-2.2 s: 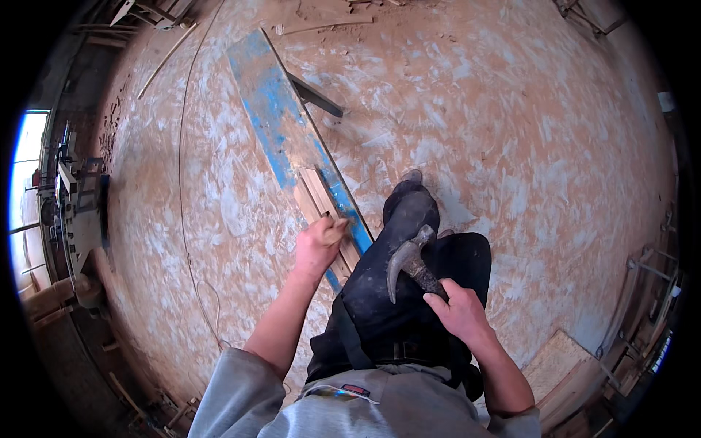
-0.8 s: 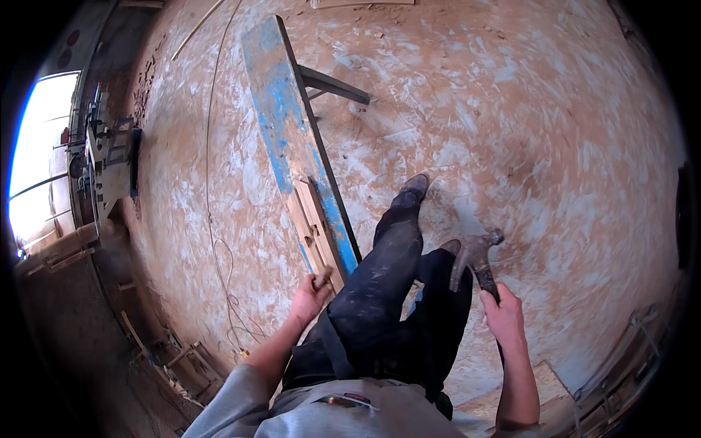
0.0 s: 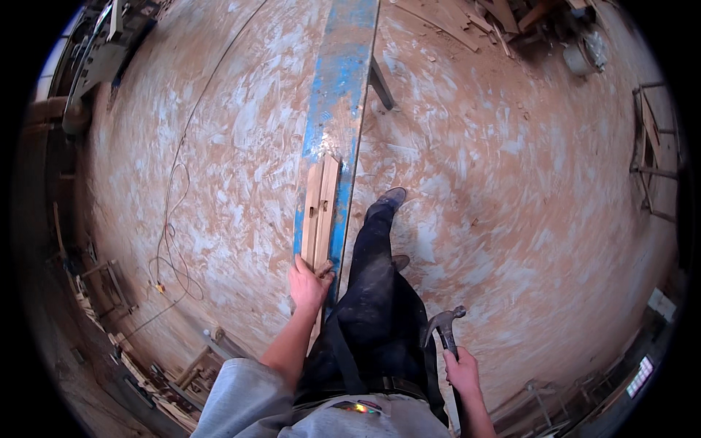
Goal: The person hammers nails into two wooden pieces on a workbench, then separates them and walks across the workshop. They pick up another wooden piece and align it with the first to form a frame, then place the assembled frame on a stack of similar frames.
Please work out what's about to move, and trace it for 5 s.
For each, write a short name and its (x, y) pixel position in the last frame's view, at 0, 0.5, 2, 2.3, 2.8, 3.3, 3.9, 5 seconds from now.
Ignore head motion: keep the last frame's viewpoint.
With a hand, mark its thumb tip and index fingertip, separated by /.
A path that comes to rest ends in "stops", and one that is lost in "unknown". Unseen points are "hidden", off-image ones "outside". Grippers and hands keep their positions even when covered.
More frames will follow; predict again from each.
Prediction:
claw hammer with black handle: (451, 350) (473, 337) (478, 112) (444, 175) (380, 275) (332, 337) (313, 387) (493, 397)
wood-handled chisel: (323, 270) (277, 276) (368, 387) (420, 392) (459, 403) (442, 426) outside (468, 425)
curved wooden rail with mortises: (309, 235) (288, 263) (295, 388) (362, 420) (428, 431) outside outside (494, 432)
curved wooden rail with mortises: (323, 235) (298, 271) (305, 371) (363, 408) (421, 426) outside outside (512, 425)
left hand: (331, 275)/(298, 255) (285, 290)/(298, 284) (372, 365)/(337, 380) (417, 384)/(397, 399) (459, 400)/(450, 408) (439, 426)/(440, 430) outside (476, 428)/(455, 416)
right hand: (447, 353)/(448, 360) (468, 339)/(469, 347) (450, 115)/(465, 118) (486, 139)/(498, 143) (389, 315)/(397, 307) (346, 332)/(351, 325) (323, 391)/(325, 384) (501, 390)/(470, 392)

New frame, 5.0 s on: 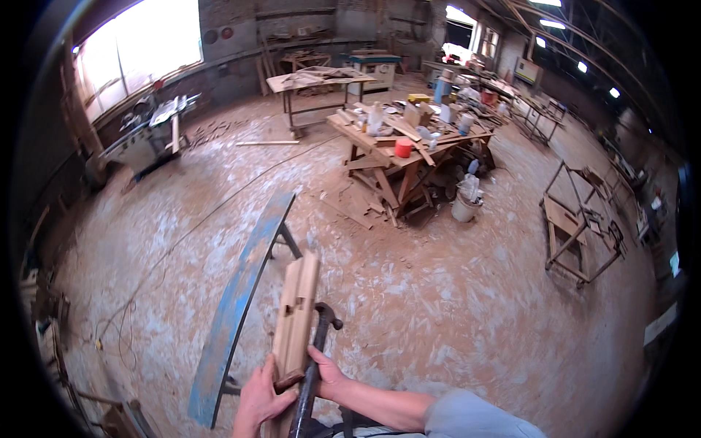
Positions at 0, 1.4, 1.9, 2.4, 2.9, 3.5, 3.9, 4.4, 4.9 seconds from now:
claw hammer with black handle: (312, 370) (404, 176) (408, 170) (392, 166) (381, 155) (374, 168) (340, 228) (233, 285) (229, 272)
wood-handled chisel: (285, 383) (394, 160) (399, 140) (374, 104) hidden hidden hidden hidden hidden
curved wooden rail with mortises: (283, 345) (399, 160) (403, 151) (388, 169) (396, 156) (403, 172) (413, 216) (427, 279) (390, 356)
curved wooden rail with mortises: (299, 345) (402, 164) (403, 153) (386, 169) (392, 157) (397, 173) (350, 243) (228, 295) (225, 293)
left hand: (296, 394)/(267, 357) (390, 160)/(394, 160) (393, 138)/(399, 140) (373, 105)/(374, 106) unknown
right hand: (305, 346)/(284, 350) (428, 165)/(412, 160) (431, 163)/(425, 163) (414, 165)/(415, 171) (407, 163)/(411, 162) (403, 185)/(410, 173) (335, 262)/(357, 258) (214, 299)/(228, 302) (216, 291)/(230, 296)

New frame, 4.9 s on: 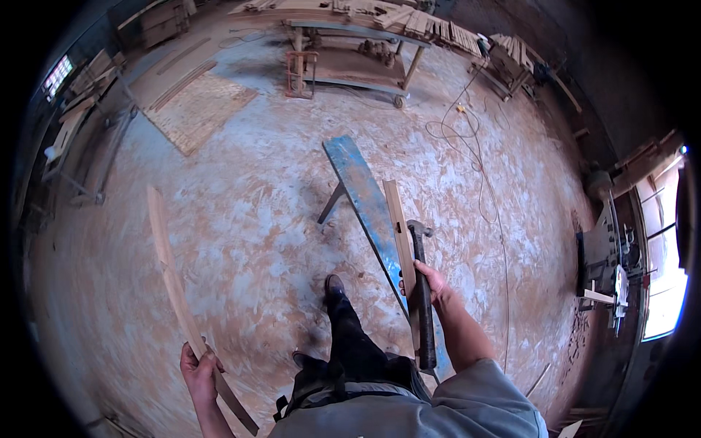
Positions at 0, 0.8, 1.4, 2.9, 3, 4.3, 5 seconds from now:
claw hammer with black handle: (423, 289) (378, 164) (316, 142) (366, 181) (367, 186) hidden hidden
curved wooden rail with mortises: (186, 318) (283, 145) (289, 112) (265, 117) (264, 118) (252, 81) (225, 60)
curved wooden rail with mortises: (406, 268) (364, 141) (313, 117) (277, 118) (276, 119) (262, 76) (234, 55)
left hand: (210, 354)/(203, 342) (290, 179)/(282, 172) (290, 130)/(286, 130) (273, 129)/(273, 128) (272, 130)/(272, 128) (264, 85)/(265, 85) (234, 56)/(237, 56)
right hand: (415, 259)/(401, 270) (376, 136)/(357, 146) (333, 110)/(309, 113) (356, 177)/(364, 187) (356, 181)/(364, 192) (276, 113)/(278, 114) (246, 88)/(252, 93)

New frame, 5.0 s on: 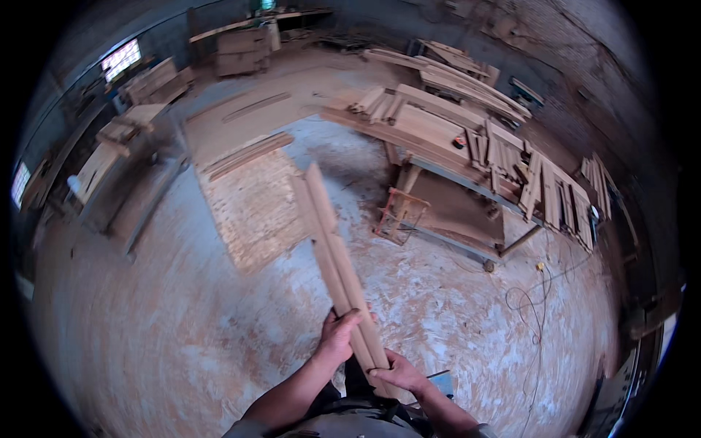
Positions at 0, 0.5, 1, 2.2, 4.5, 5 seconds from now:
curved wooden rail with mortises: (334, 285) (359, 200) (361, 167) (280, 166) (257, 149) (265, 156)
curved wooden rail with mortises: (349, 279) (368, 203) (415, 177) (435, 143) (431, 139) (431, 139)
left hand: (358, 313)/(360, 302) (384, 212)/(377, 209) (376, 189)/(370, 183) (293, 185)/(282, 184) (273, 156)/(263, 158) (281, 164)/(267, 165)
right hand: (369, 373)/(370, 356) (392, 296)/(402, 274) (427, 245)/(428, 241) (439, 174)/(445, 174) unknown

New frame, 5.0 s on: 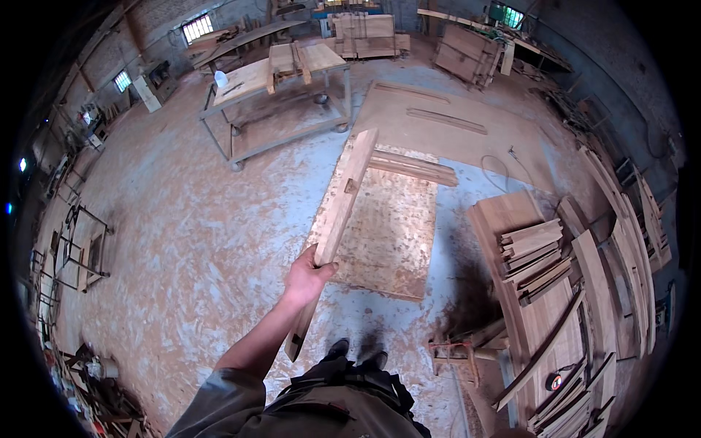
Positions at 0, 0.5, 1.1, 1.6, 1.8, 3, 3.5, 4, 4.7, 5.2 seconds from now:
curved wooden rail with mortises: (330, 239) (336, 248) (364, 251) (371, 257) (376, 259) (409, 277) (517, 307) (552, 331) (547, 336) (484, 403)
left hand: (334, 266)/(328, 249) (336, 280)/(330, 262) (359, 290)/(359, 273) (363, 298)/(363, 276) (364, 299)/(361, 269) (379, 310)/(389, 290) (459, 340)/(474, 311) (344, 308)/(343, 295) (337, 326)/(335, 315) (301, 312)/(301, 305)

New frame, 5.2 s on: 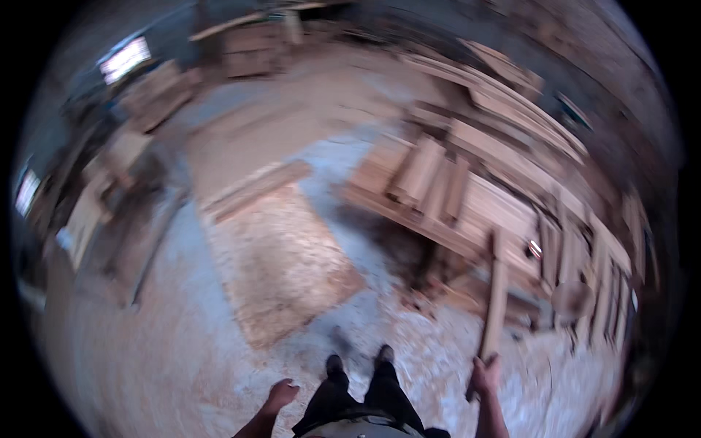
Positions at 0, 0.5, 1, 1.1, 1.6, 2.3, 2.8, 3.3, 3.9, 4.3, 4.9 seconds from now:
curved wooden rail with mortises: (494, 312) (492, 301) (488, 238) (492, 237) (486, 219) (485, 242) (468, 175) (368, 86) (302, 98) (300, 79) (301, 75)
left hand: (295, 387)/(288, 381) (317, 352)/(312, 340) (267, 376)/(261, 373) (259, 382)/(255, 381) (231, 318)/(231, 317) (227, 274)/(227, 273) (228, 230)/(231, 228) (196, 228)/(195, 231) (203, 231)/(202, 238) (223, 169)/(217, 177) (240, 138)/(241, 145)
right hand: (472, 359)/(485, 357) (472, 347)/(484, 346) (481, 278)/(495, 279) (480, 274)/(493, 275) (489, 277)/(497, 262) (480, 273)/(482, 279) (459, 192)/(459, 205) (339, 116)/(349, 121) (294, 113)/(298, 114) (292, 93)/(296, 94) (295, 85)/(298, 85)

